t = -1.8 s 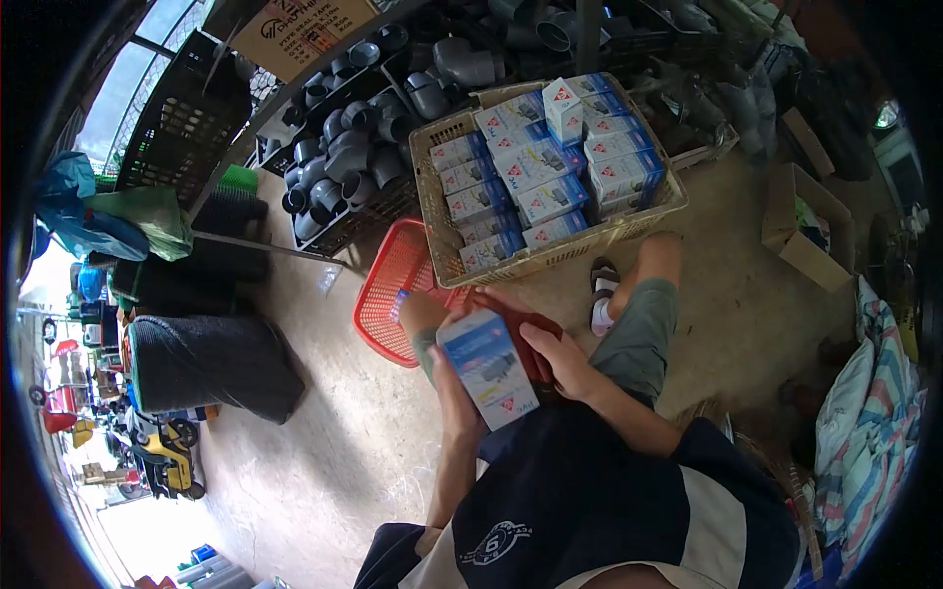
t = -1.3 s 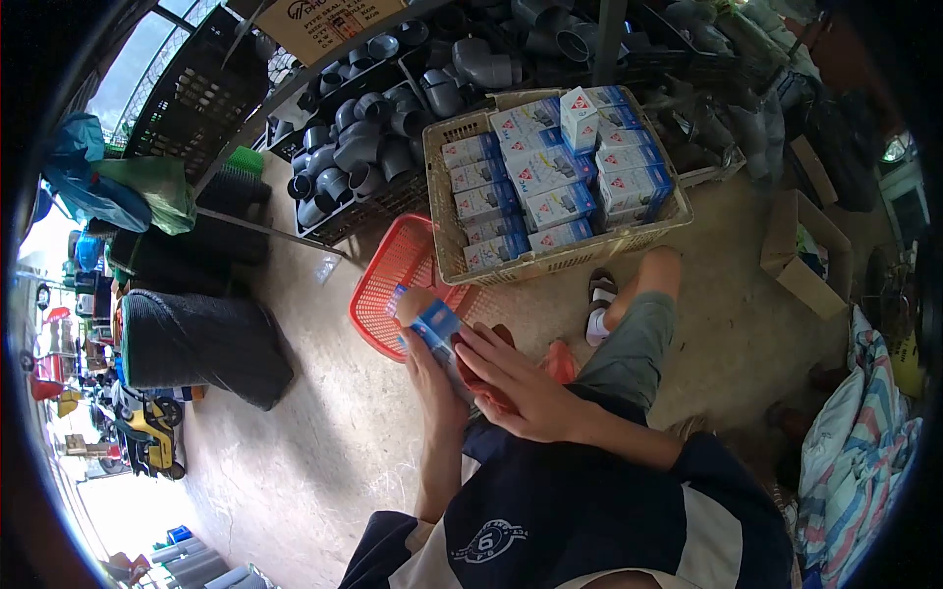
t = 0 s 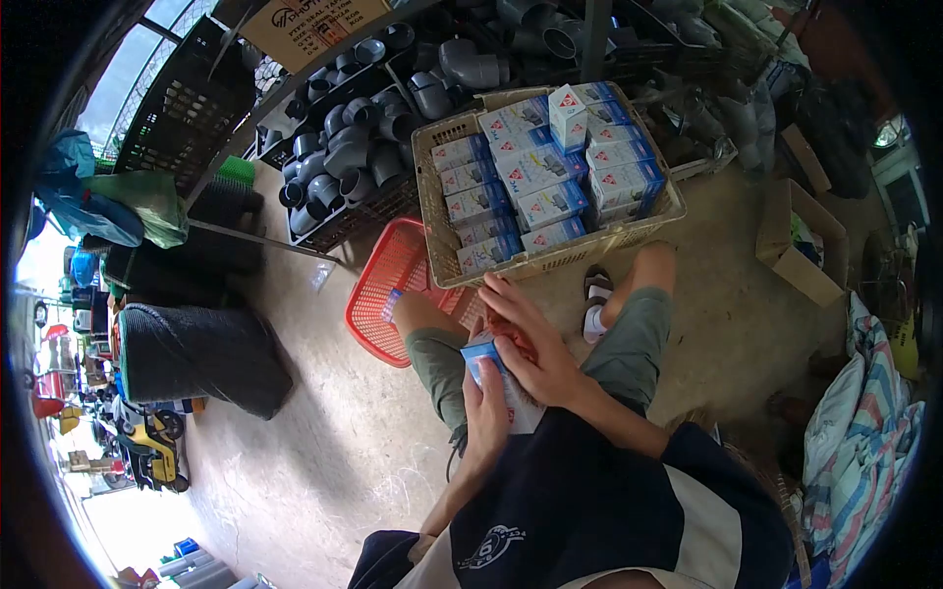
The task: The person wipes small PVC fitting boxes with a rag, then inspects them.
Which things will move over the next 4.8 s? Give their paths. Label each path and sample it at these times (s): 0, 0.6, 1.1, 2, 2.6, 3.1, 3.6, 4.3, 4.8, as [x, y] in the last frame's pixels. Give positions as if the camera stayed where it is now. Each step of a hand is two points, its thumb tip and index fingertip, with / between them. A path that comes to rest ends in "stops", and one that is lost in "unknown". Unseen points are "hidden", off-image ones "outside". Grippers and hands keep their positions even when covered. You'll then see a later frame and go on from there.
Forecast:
reddish-brown rag: [511, 336] [487, 385] [529, 364] [493, 367] [507, 351] [562, 358] [616, 351] [583, 356] [587, 362]
small white and blue PVC fitting box: [501, 386] [459, 350] [487, 360] [470, 382] [456, 328] [430, 363] [377, 417] [416, 324] [427, 324]
left hand: [473, 357]/[484, 340] [432, 347]/[458, 334] [511, 375]/[461, 343] [430, 355]/[468, 342] [427, 330]/[485, 302] [394, 369]/[418, 344] [355, 434]/[359, 420] [430, 326]/[415, 320] [432, 329]/[424, 318]
right hand: [493, 351]/[483, 296] [477, 410]/[445, 377] [520, 383]/[488, 341] [487, 384]/[462, 343] [494, 400]/[478, 342] [594, 334]/[561, 333] [644, 330]/[624, 323] [592, 332]/[586, 336] [593, 339]/[590, 345]

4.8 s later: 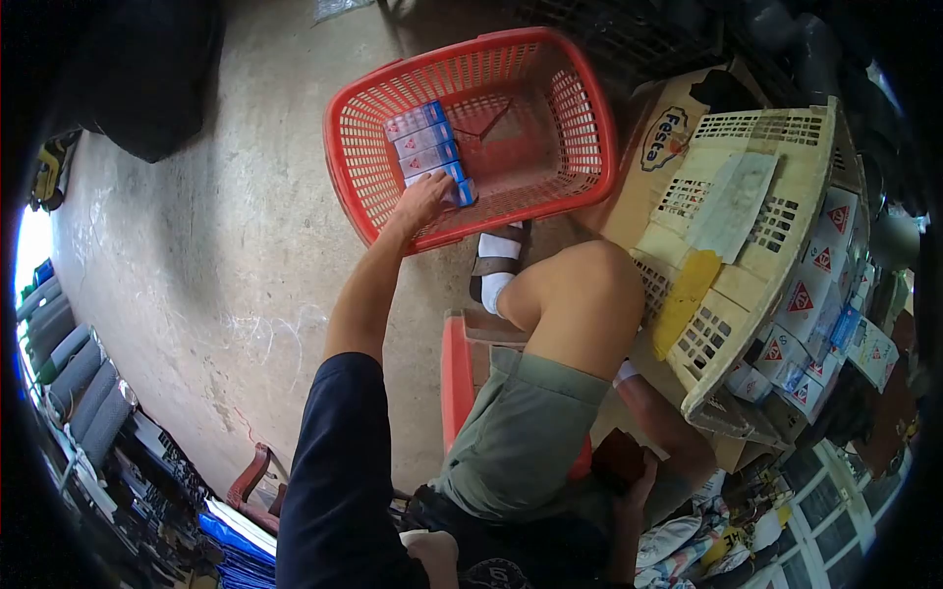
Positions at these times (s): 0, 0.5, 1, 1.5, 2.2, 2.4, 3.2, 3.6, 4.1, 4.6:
reddish-brown rag: [619, 459] [617, 458] [613, 460] [618, 454] [619, 459] [623, 459] [617, 440] [617, 426] [624, 428] [633, 437]
small white and blue PVC fitting box: [443, 188] [442, 189] [438, 190] [441, 217] [441, 217] [441, 217] [441, 217] hidden hidden hidden
left hand: [449, 205]/[451, 182] [461, 203]/[473, 185] [476, 200]/[463, 191] [439, 443]/[440, 437] unknown
right hand: [647, 452]/[632, 440] [647, 449]/[626, 435] [641, 451]/[622, 434] [649, 450]/[631, 434] [654, 457]/[639, 438] [658, 456]/[642, 441] [651, 435]/[638, 416] [645, 420]/[630, 409] [653, 420]/[636, 411] [661, 429]/[643, 420]

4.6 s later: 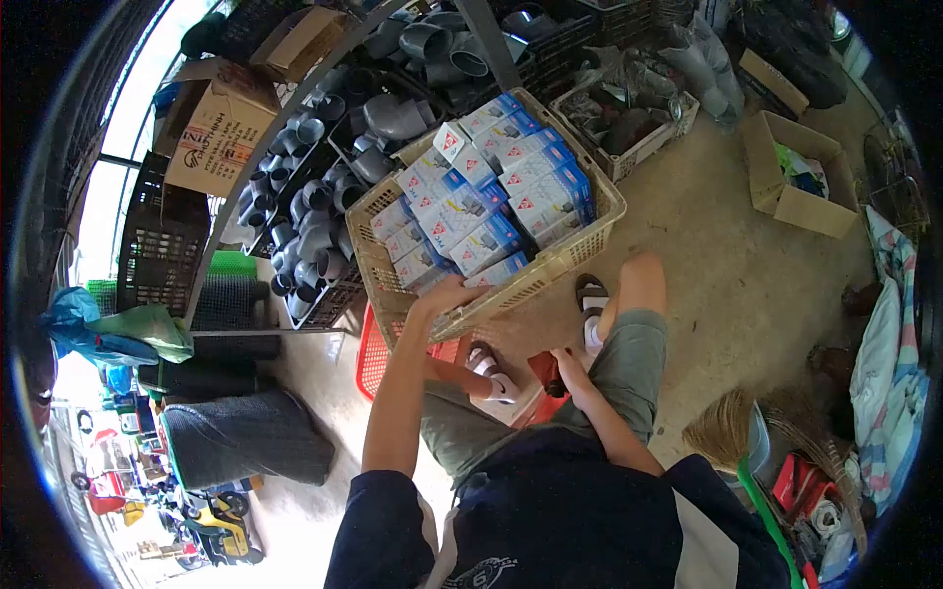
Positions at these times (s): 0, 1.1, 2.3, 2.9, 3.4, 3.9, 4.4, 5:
reddish-brown rag: [547, 373] [414, 428] [471, 405] [425, 432] [399, 432] [419, 453] [424, 461] [449, 443]
small white and blue PVC fitting box: [497, 274] [422, 414] [407, 418] [426, 442] [395, 427] [394, 419] [399, 412] [373, 437]
left hand: [489, 292]/[476, 288] [402, 408]/[421, 375] [359, 415]/[357, 378] [385, 408]/[406, 384] [362, 401]/[372, 376] [359, 405]/[377, 384] [360, 402]/[388, 385] [319, 452]/[332, 404]
right hand: [555, 348]/[546, 358] [413, 444]/[378, 403] [447, 393]/[432, 364] [421, 456]/[383, 420] [390, 447]/[363, 394] [409, 474]/[371, 444] [417, 488]/[377, 460] [436, 449]/[415, 401]

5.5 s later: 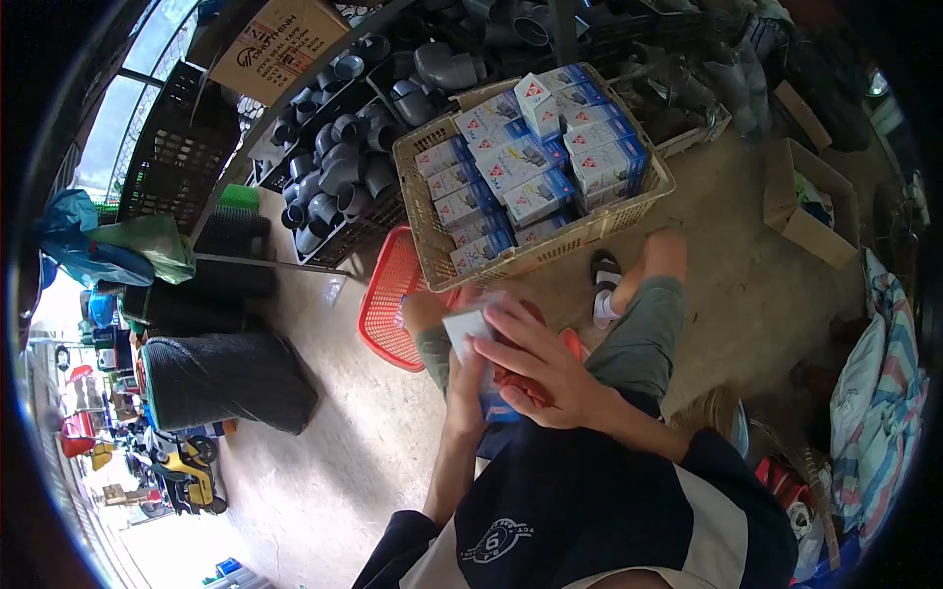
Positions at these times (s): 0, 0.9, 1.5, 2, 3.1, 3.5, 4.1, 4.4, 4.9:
reddish-brown rag: [520, 371] [477, 383] [494, 344] [479, 376] [494, 351] [494, 318] [494, 380] [488, 368] [501, 373]
small white and blue PVC fitting box: [483, 358] [457, 339] [512, 413] [465, 333] [449, 343] [493, 379] [453, 337] [471, 381] [447, 315]
left hand: [460, 339]/[468, 303] [424, 353]/[458, 305] [468, 362]/[491, 341] [423, 318]/[462, 291] [390, 335]/[425, 295] [461, 344]/[448, 311] [425, 333]/[442, 307] [432, 340]/[449, 308] [418, 326]/[441, 300]
right hand: [502, 381]/[479, 338] [465, 427]/[421, 394] [482, 383]/[438, 349] [481, 453]/[435, 417] [492, 375]/[469, 322] [478, 337]/[470, 276] [481, 425]/[443, 402] [477, 391]/[449, 344] [474, 390]/[459, 353]

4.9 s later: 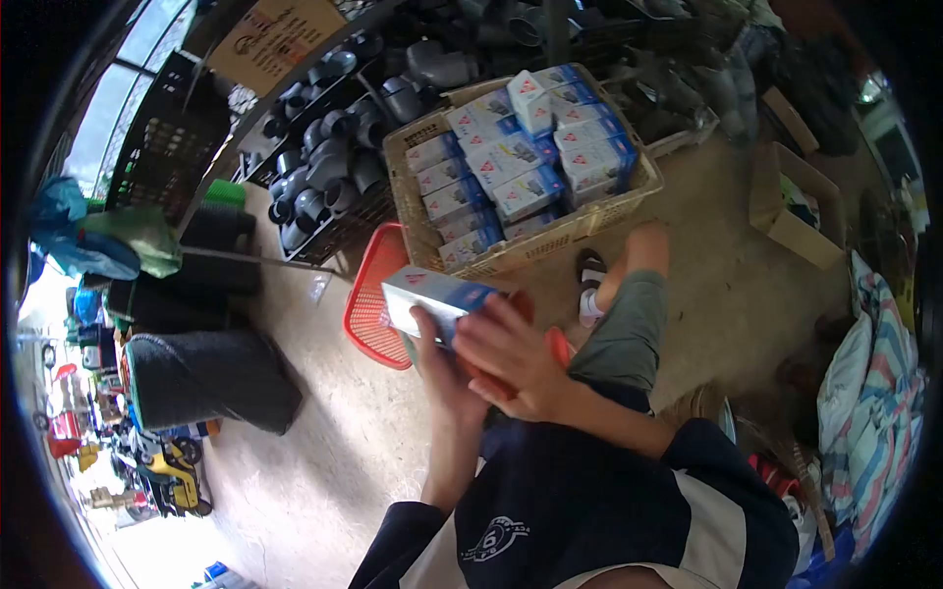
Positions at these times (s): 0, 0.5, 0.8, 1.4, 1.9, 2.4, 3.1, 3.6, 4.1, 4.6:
reddish-brown rag: [497, 361] [567, 344] [525, 339] [524, 332] [515, 317] [575, 336] [580, 350] [598, 356] [570, 346] [560, 335]
small white and blue PVC fitting box: [439, 305] [530, 318] [517, 290] [494, 348] [451, 384] [328, 332] [424, 288] [419, 291] [411, 329] [411, 329]
left hand: [410, 315]/[433, 291] [440, 333]/[481, 291] [445, 323]/[470, 296] [542, 359]/[495, 305] [520, 408]/[465, 342] [342, 334]/[354, 325] [434, 294]/[427, 307] [445, 302]/[436, 284] [419, 308]/[413, 301] [433, 389]/[448, 388]
right hand: [469, 380]/[454, 340] [571, 356]/[533, 304] [495, 392]/[473, 350] [515, 353]/[488, 310] [507, 287]/[487, 298] [577, 308]/[562, 315] [585, 324]/[573, 334] [601, 331]/[588, 340] [574, 319]/[562, 331] [567, 310]/[553, 317]

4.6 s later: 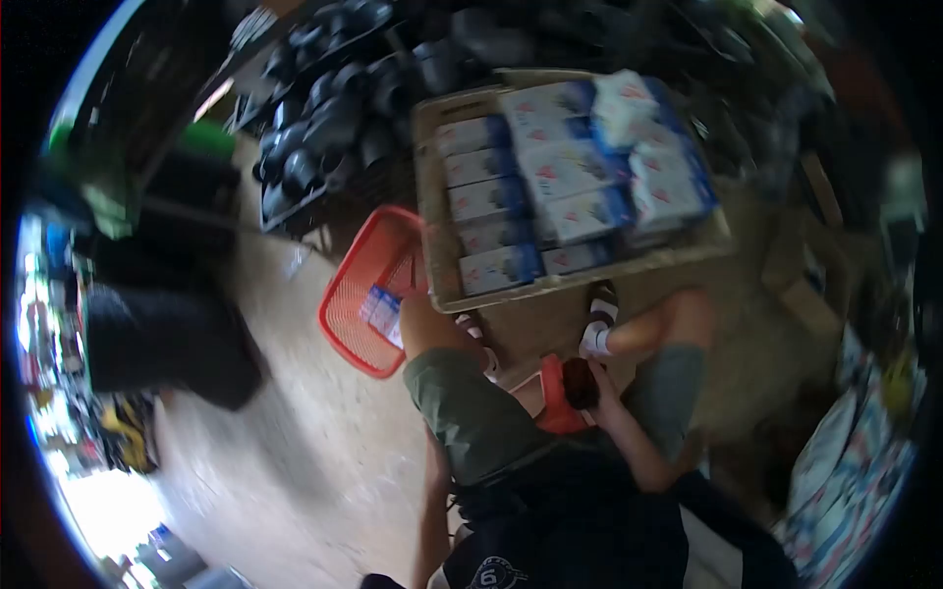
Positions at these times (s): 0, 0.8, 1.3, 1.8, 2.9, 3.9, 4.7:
reddish-brown rag: [579, 383] [571, 366] [584, 360] [590, 358] [551, 451] [590, 460] [573, 490]
small white and blue PVC fitting box: [500, 269] [507, 257] [496, 243] [532, 227] [513, 455] [535, 428] [524, 439]
left hand: [424, 424]/[438, 419] [521, 260]/[527, 227] [507, 270]/[502, 239] [551, 256]/[520, 198] [498, 420]/[508, 397] [475, 391]/[517, 339] [485, 423]/[516, 367]
right hand: [594, 356]/[574, 360] [588, 342]/[569, 347] [600, 338]/[583, 343] [608, 341]/[589, 341] [535, 459]/[530, 404] [561, 488]/[575, 426] [554, 496]/[542, 458]

